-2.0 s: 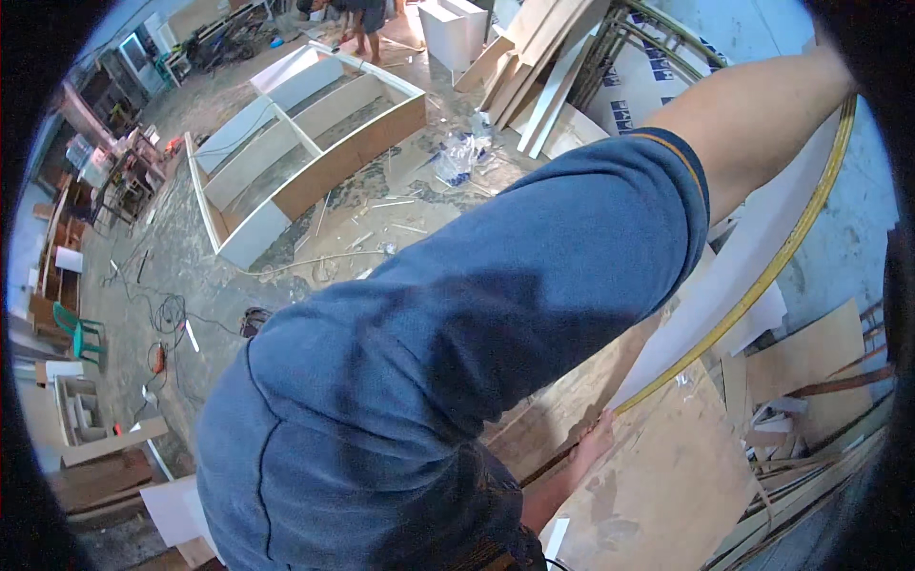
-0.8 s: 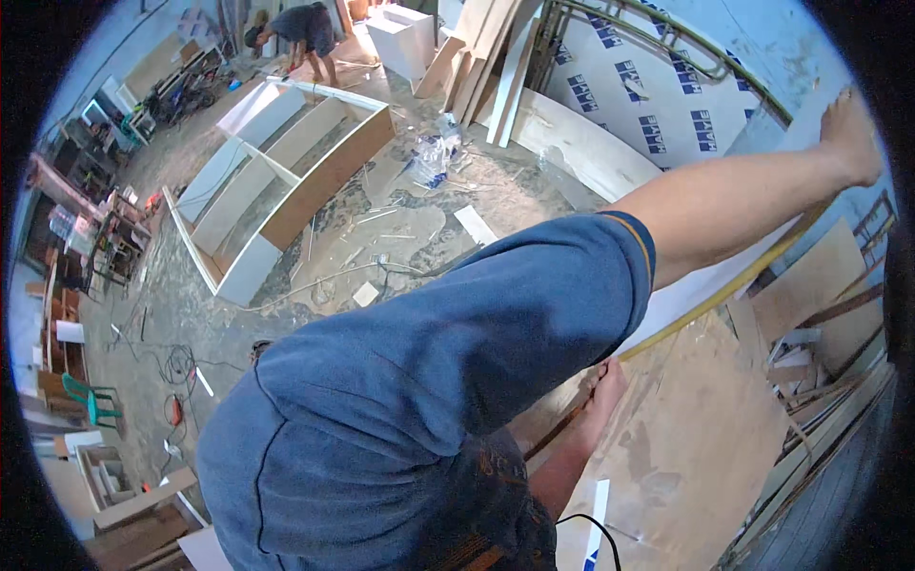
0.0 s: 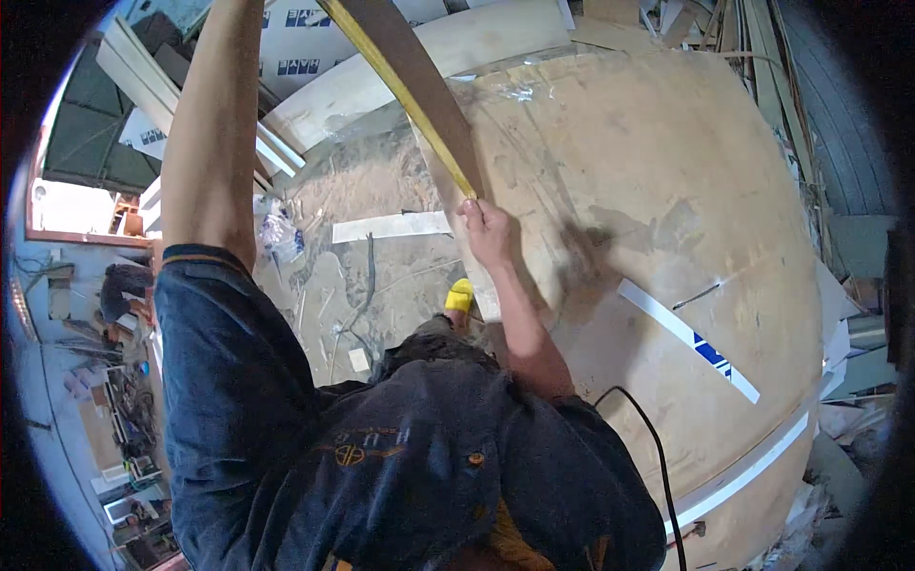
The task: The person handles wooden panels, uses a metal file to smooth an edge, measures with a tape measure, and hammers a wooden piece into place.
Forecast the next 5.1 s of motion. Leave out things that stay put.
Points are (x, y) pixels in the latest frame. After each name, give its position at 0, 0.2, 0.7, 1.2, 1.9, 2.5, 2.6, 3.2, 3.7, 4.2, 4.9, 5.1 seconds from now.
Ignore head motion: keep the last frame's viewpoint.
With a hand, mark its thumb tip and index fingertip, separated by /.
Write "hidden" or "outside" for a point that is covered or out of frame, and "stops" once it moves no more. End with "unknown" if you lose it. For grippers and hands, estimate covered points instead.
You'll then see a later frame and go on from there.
wide white and brown laminated panel: (407, 79) (376, 83) (415, 114) (420, 154) (460, 204) (524, 235) (507, 231) (527, 230) (476, 226) (436, 254) (435, 258) (440, 266)
thin brown edging strip: (522, 317) (526, 318) (538, 323) (541, 382) (542, 457) outside outside (513, 534) (443, 484) (435, 434) hidden hidden
right hand: (469, 209)/(464, 218) (501, 255)/(494, 256) (580, 341)/(573, 360) (576, 333)/(575, 359) (577, 336)/(559, 360) (671, 567)/(655, 568) outside/(635, 570) (590, 548)/(589, 541) (410, 551)/(406, 542) (490, 424)/(509, 411) (507, 369)/(509, 361) (512, 373)/(513, 364)

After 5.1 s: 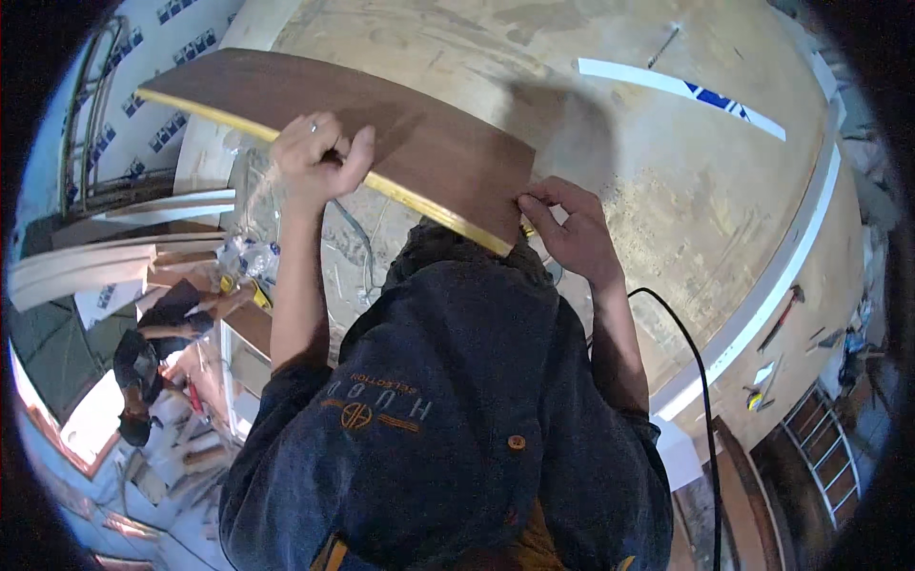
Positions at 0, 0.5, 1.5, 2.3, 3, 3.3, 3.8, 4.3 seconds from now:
wide white and brown laminated panel: (357, 128) (286, 111) (307, 52) (376, 102) (473, 106) (448, 100) (436, 76) (436, 76)
left hand: (366, 127)/(335, 158) (386, 92)/(358, 114) (351, 31)/(355, 35) (331, 118)/(370, 115) (398, 75)/(394, 77) (396, 99)/(395, 83) (547, 164)/(551, 134) (590, 81)/(588, 59)
right hand: (528, 201)/(523, 191) (511, 200)/(507, 165) (582, 125)/(567, 120) (547, 228)/(532, 216) (512, 232)/(510, 223) (448, 275)/(453, 260) (530, 425)/(533, 416) (532, 528)/(530, 525)

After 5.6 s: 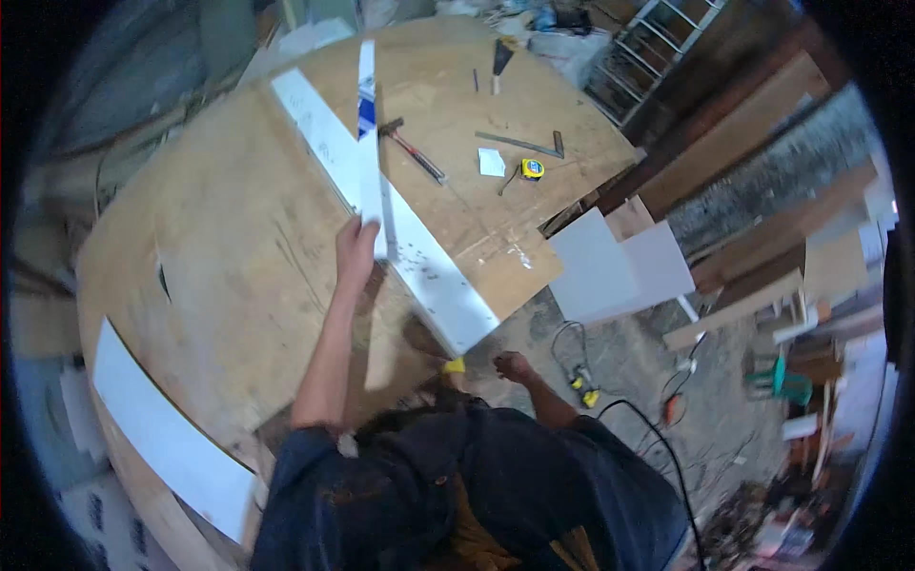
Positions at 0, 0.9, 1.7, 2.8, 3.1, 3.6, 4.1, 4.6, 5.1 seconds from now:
narrow white strip with blue print: (369, 143) (435, 145) stops
small white paper note: (490, 163) (490, 163) (493, 164) (507, 162) (507, 162) (505, 171) (504, 181) (508, 176) (501, 171)
left hand: (374, 219)/(376, 214) (441, 299)/(439, 288) (423, 306)/(421, 297) (416, 307)/(416, 301) stops
right hand: (495, 360)/(494, 362) (552, 325)/(553, 329) (493, 183)/(489, 174) (520, 161)/(516, 154) (518, 179)/(512, 170) (509, 166)/(502, 158) (499, 169)/(486, 168) (510, 169)/(508, 159) (507, 188)/(500, 157)

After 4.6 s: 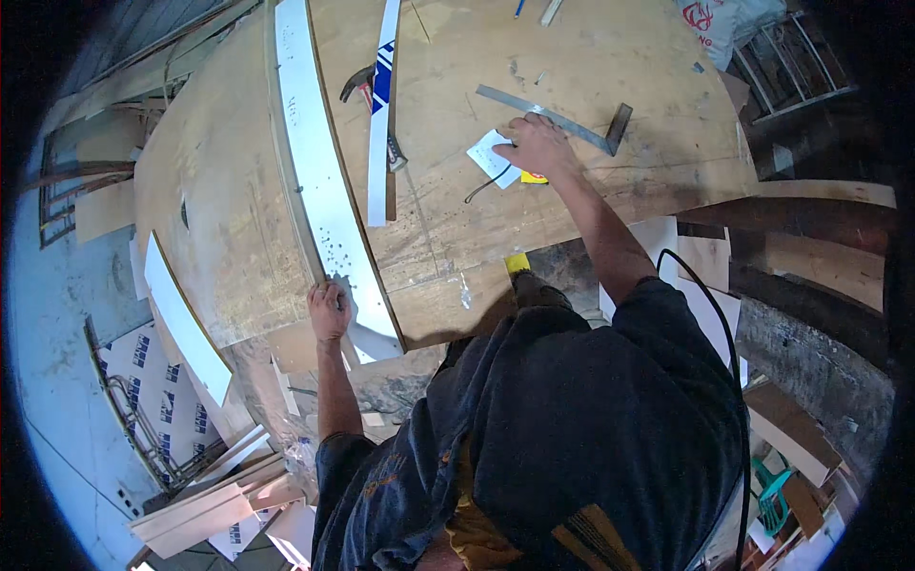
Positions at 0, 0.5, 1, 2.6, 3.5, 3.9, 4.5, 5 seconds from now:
small white paper note: (495, 158) (485, 150) stops
right hand: (501, 149)/(512, 128) (491, 174)/(494, 127) (489, 171)/(472, 131) (491, 239)/(482, 223) (490, 240)/(483, 227) (490, 240)/(483, 228) (491, 242)/(484, 233) (490, 245)/(482, 236)

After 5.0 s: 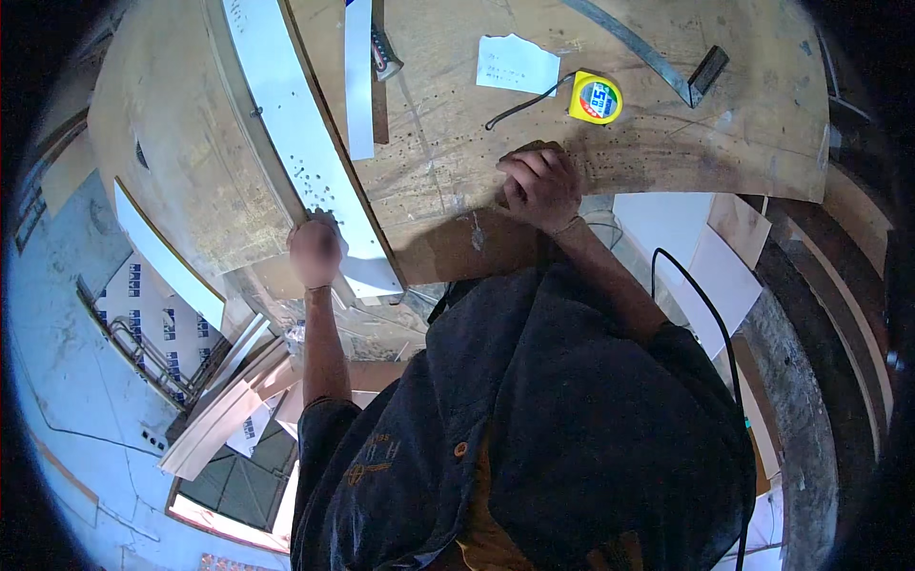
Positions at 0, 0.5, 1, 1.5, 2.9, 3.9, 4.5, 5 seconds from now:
long white-faced plywood board: (293, 114) (293, 114) (293, 114) (293, 114) (272, 125) (256, 429) (241, 448) (244, 439)
claw hammer with red and black handle: (379, 47) (379, 47) (379, 47) (379, 47) (379, 47) (379, 47) (379, 47) (342, 15)
left hand: (330, 235)/(328, 229) (331, 233)/(327, 231) (330, 237)/(327, 233) (329, 236)/(327, 231) (337, 227)/(325, 221) (253, 420)/(235, 420) (240, 425)/(233, 409) (242, 416)/(233, 406)
right hand: (512, 178)/(503, 167) (510, 180)/(503, 168) (512, 182)/(504, 171) (511, 184)/(507, 174) (534, 228)/(536, 223) (280, 336)/(271, 315) outside (388, 21)/outside

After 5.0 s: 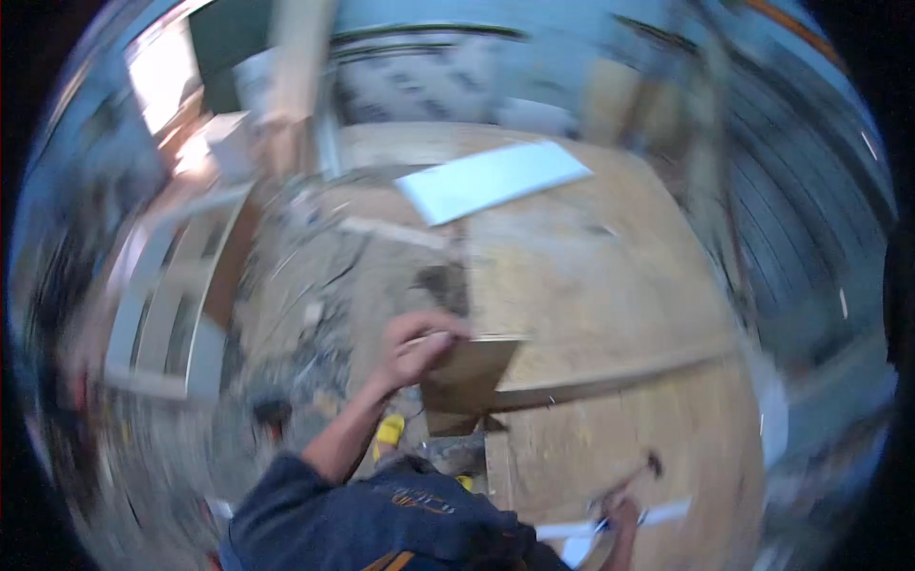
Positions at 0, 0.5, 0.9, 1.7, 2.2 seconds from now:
long white-faced plywood board: (465, 378) (463, 385) (456, 391) (460, 354) (462, 352)
claw hammer with red and black handle: (629, 482) (593, 480) (560, 475) (513, 424) (567, 468)
left hand: (443, 337)/(459, 335) (451, 329)/(461, 325) (453, 328)/(461, 309) (478, 296)/(483, 267) (476, 271)/(478, 249)
right hand: (606, 487)/(621, 472) (519, 447)/(524, 443) (492, 474)/(493, 477) (504, 427)/(488, 429) (534, 469)/(547, 476)

